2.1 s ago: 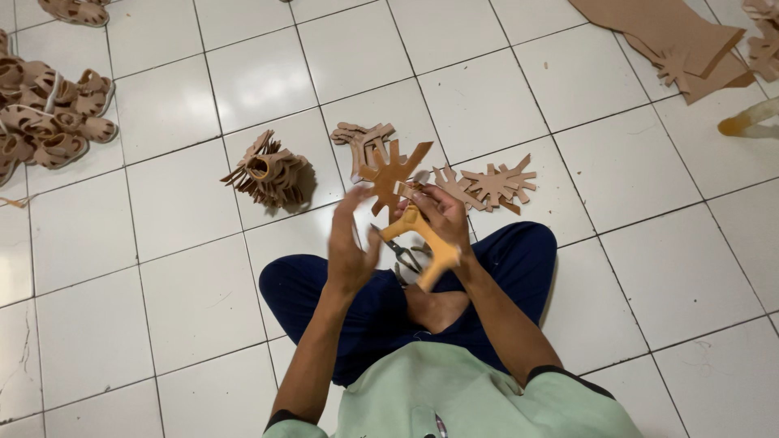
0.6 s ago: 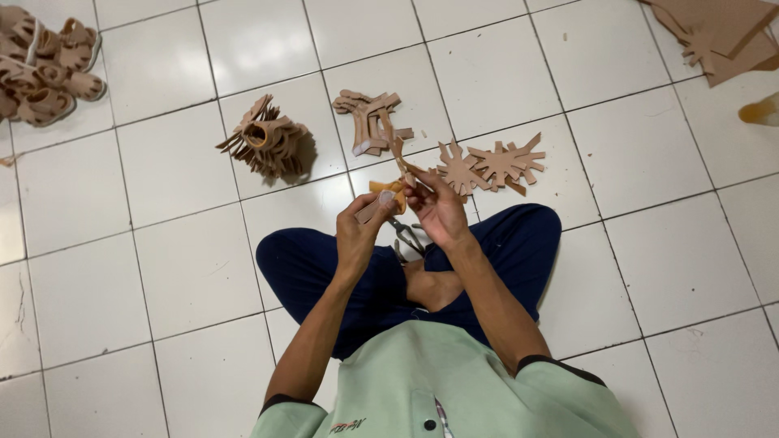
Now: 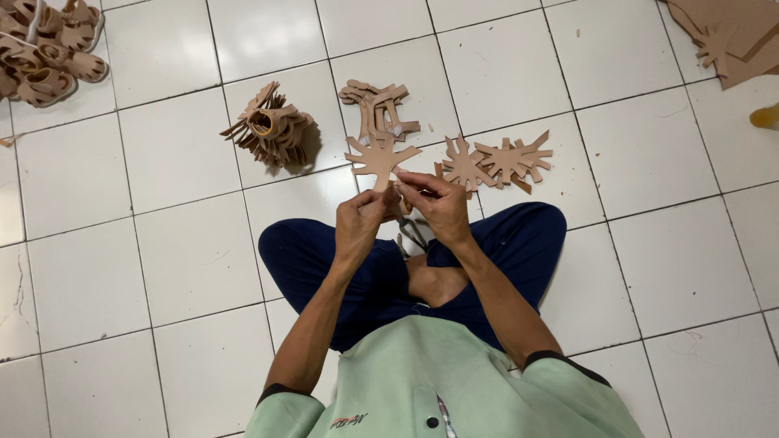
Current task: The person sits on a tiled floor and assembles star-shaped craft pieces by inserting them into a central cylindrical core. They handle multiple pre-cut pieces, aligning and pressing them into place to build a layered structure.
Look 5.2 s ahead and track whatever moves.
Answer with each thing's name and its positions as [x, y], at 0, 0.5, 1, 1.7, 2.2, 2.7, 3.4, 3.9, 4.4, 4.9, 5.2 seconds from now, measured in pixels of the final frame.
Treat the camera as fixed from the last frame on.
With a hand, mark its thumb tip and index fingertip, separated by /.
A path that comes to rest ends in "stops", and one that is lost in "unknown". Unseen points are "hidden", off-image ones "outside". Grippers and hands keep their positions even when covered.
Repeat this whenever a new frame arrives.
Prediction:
tan star cutout with attached strap: [383, 170] [378, 194] [243, 95] [262, 114] stops
tan branched strap piece: [370, 105] [370, 105] [370, 105] [367, 100] [371, 102] [374, 161] [411, 232] [454, 272] [498, 263] [474, 239] [455, 248]
tan star-shaped cutout: [464, 165] [464, 165] [464, 165] [464, 165] [464, 165] [464, 165] [464, 165] [464, 165] [457, 168] [432, 139] [433, 138]
left hand: [390, 194]/[396, 200] [380, 209]/[387, 207] [257, 150]/[252, 145] [288, 151]/[273, 142] [310, 182]/[305, 173] [357, 147]/[359, 138] [397, 193]/[397, 181] [453, 180]/[449, 173] [463, 182]/[473, 155] [415, 163]/[417, 154] [427, 182]/[423, 158]
right hand: [403, 190]/[401, 175] [395, 209]/[390, 193] [254, 100]/[256, 91] [356, 90]/[365, 92] [360, 122]/[366, 110] [392, 187]/[410, 175] [402, 200]/[402, 191] [455, 229]/[451, 224] [492, 209]/[499, 198] [487, 181]/[490, 171] [461, 187]/[451, 181]

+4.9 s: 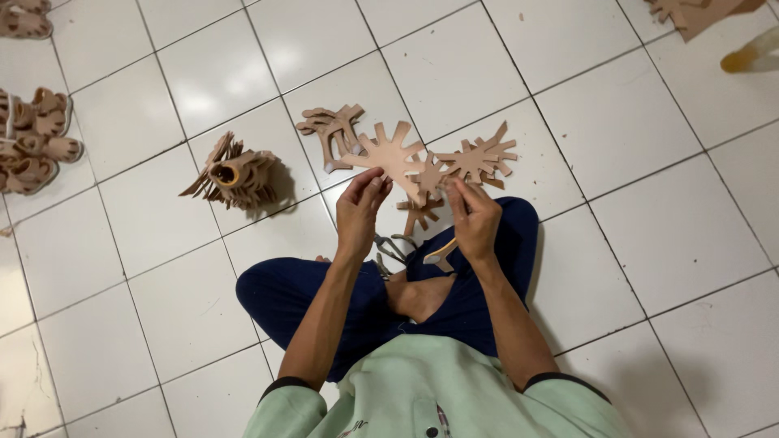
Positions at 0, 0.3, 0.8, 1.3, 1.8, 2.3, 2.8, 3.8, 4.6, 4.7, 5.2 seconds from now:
tan branched strap piece: [446, 249] [427, 263] [431, 259] [423, 262] [428, 264] [425, 273] [408, 273] [402, 275] [389, 276] [385, 285] [385, 291]
tan star-shaped cutout: [391, 156] [387, 156] [387, 161] [373, 181] [393, 197] [384, 205] [354, 206] [364, 210] [354, 212] [349, 217] [347, 212]
left hand: [377, 182]/[380, 172] [389, 200]/[382, 177] [384, 206]/[378, 185] [390, 209]/[383, 202] [381, 228]/[385, 208] [384, 232]/[384, 215] [372, 226]/[368, 207] [374, 228]/[365, 223] [364, 227]/[358, 221] stops
right hand: [450, 188]/[452, 177] [425, 198]/[417, 193] [395, 201]/[393, 194] [395, 204]/[396, 192] [398, 223]/[402, 208] [401, 231]/[401, 223] [379, 219]/[380, 210] [378, 232]/[374, 219] [371, 231]/[374, 219] [369, 236]/[373, 216] [375, 232]/[369, 212]

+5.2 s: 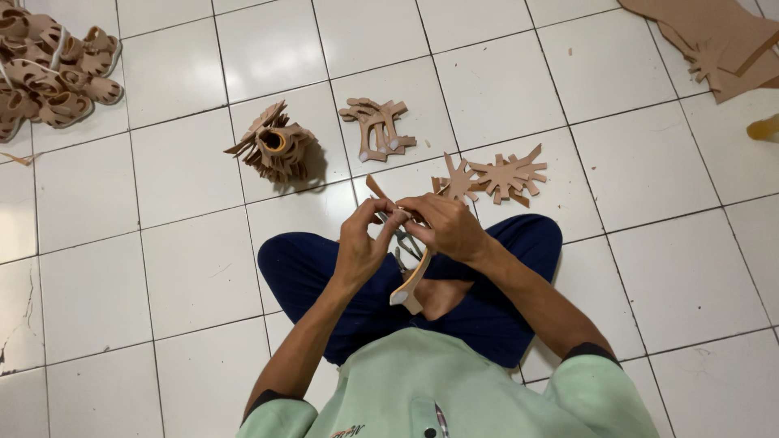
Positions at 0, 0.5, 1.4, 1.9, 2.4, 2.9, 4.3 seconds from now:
tan branched strap piece: [415, 276] [421, 265] [388, 229] [388, 216] [391, 213] [394, 220] [273, 141]
tan star-shaped cutout: [383, 197] [396, 201] [380, 177] [387, 166] [374, 175] [371, 199] [254, 122]
left hand: [400, 216]/[396, 210] [380, 207]/[385, 207] [391, 225]/[396, 207] [397, 223]/[398, 217] [377, 211]/[388, 202] [380, 213]/[390, 203] [337, 152]/[331, 153]
right hand: [405, 223]/[404, 202] [406, 224]/[410, 213] [398, 192]/[392, 186] [406, 181]/[399, 176] [402, 197]/[396, 185] [403, 198]/[401, 187] [412, 235]/[409, 227]

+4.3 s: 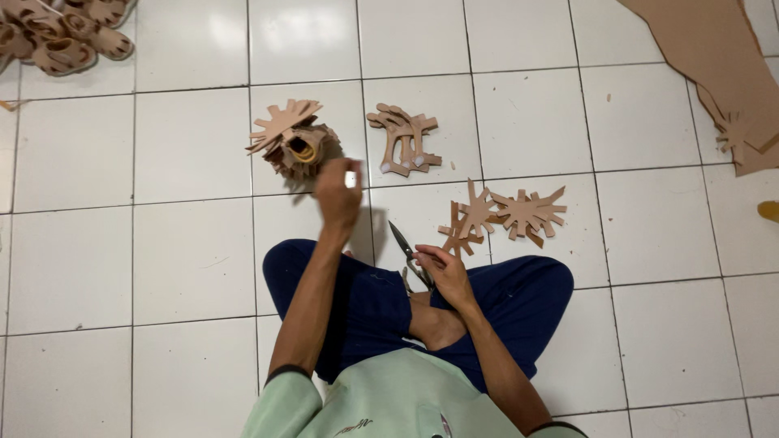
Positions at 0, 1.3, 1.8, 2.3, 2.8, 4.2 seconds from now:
tan branched strap piece: [403, 133] [417, 229] [414, 267] [457, 311] [471, 324] [454, 310]
tan star-shaped cutout: [477, 211] [477, 211] [477, 211] [477, 211] [453, 216] [438, 214]
left hand: [359, 162]/[353, 161] [411, 230]/[407, 219] [406, 249]/[402, 231] [459, 234]/[453, 222] [448, 210]/[437, 212] [404, 235]/[403, 224]
right hand: [420, 257]/[416, 247] [420, 237]/[425, 214] [409, 255]/[410, 240] [465, 274]/[464, 270] [484, 286]/[481, 281] [420, 244]/[416, 240]

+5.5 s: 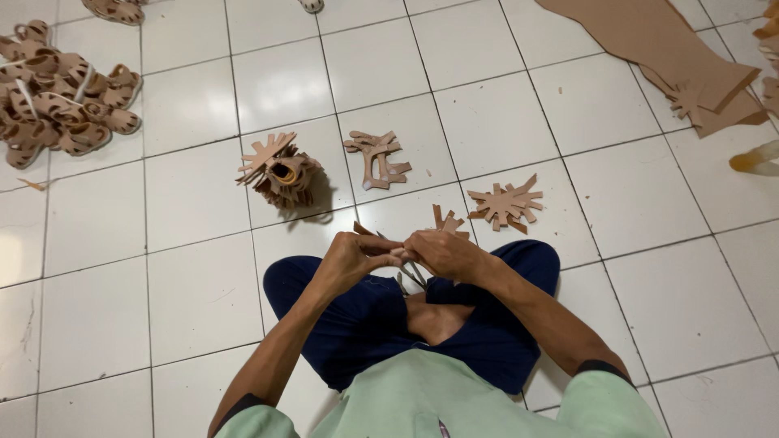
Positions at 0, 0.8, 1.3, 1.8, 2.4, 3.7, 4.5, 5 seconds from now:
tan branched strap piece: [413, 257] [454, 289] [446, 291] [457, 292] [446, 286] [415, 304] [410, 276] [413, 307]
tan star-shaped cutout: [375, 236] [393, 220] [389, 205] [401, 224] [387, 230] [390, 241] [381, 227] [368, 234]
left hand: [395, 261]/[397, 246] [408, 245]/[402, 226] [407, 241]/[398, 225] [406, 255]/[403, 232] [401, 257]/[397, 237] [393, 260]/[389, 257] [390, 248]/[383, 242] [370, 238]/[370, 239]
right hand: [404, 256]/[412, 252] [421, 249]/[428, 245] [415, 239]/[421, 233] [420, 259]/[428, 255] [412, 253]/[415, 239] [402, 268]/[397, 252] [394, 253]/[391, 233] [395, 256]/[392, 240]

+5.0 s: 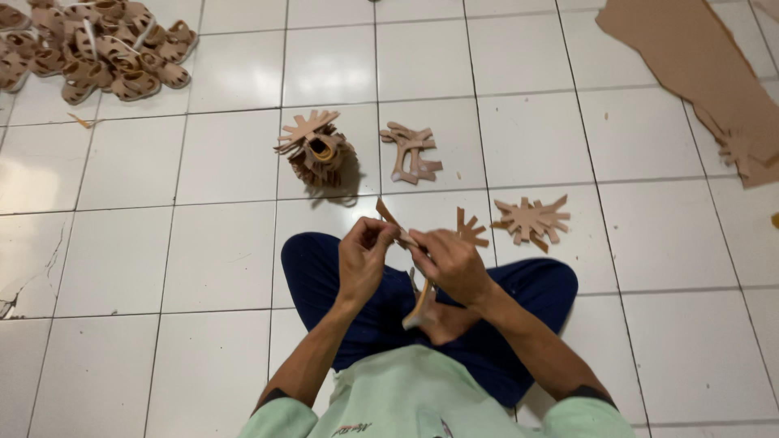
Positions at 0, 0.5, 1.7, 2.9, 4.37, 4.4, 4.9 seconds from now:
tan branched strap piece: [422, 302] [433, 287] [410, 248] [407, 249] [314, 136] stops
tan star-shaped cutout: [392, 221] [400, 226] [403, 209] [404, 213] [300, 121] stops
tan branched strap piece: [408, 145] [408, 145] [408, 145] [408, 145] [401, 152] [405, 150] [420, 241]
left hand: [391, 227]/[391, 228] [404, 218]/[400, 218] [425, 265]/[431, 250] [389, 244]/[397, 237] [322, 208]/[318, 201] [331, 211]/[327, 203] [377, 222]/[381, 220]
right hand: [413, 249]/[413, 232] [407, 245]/[410, 231] [427, 213]/[421, 208] [417, 238]/[415, 225] [393, 166]/[395, 157] [394, 165]/[395, 157] [408, 269]/[410, 263]

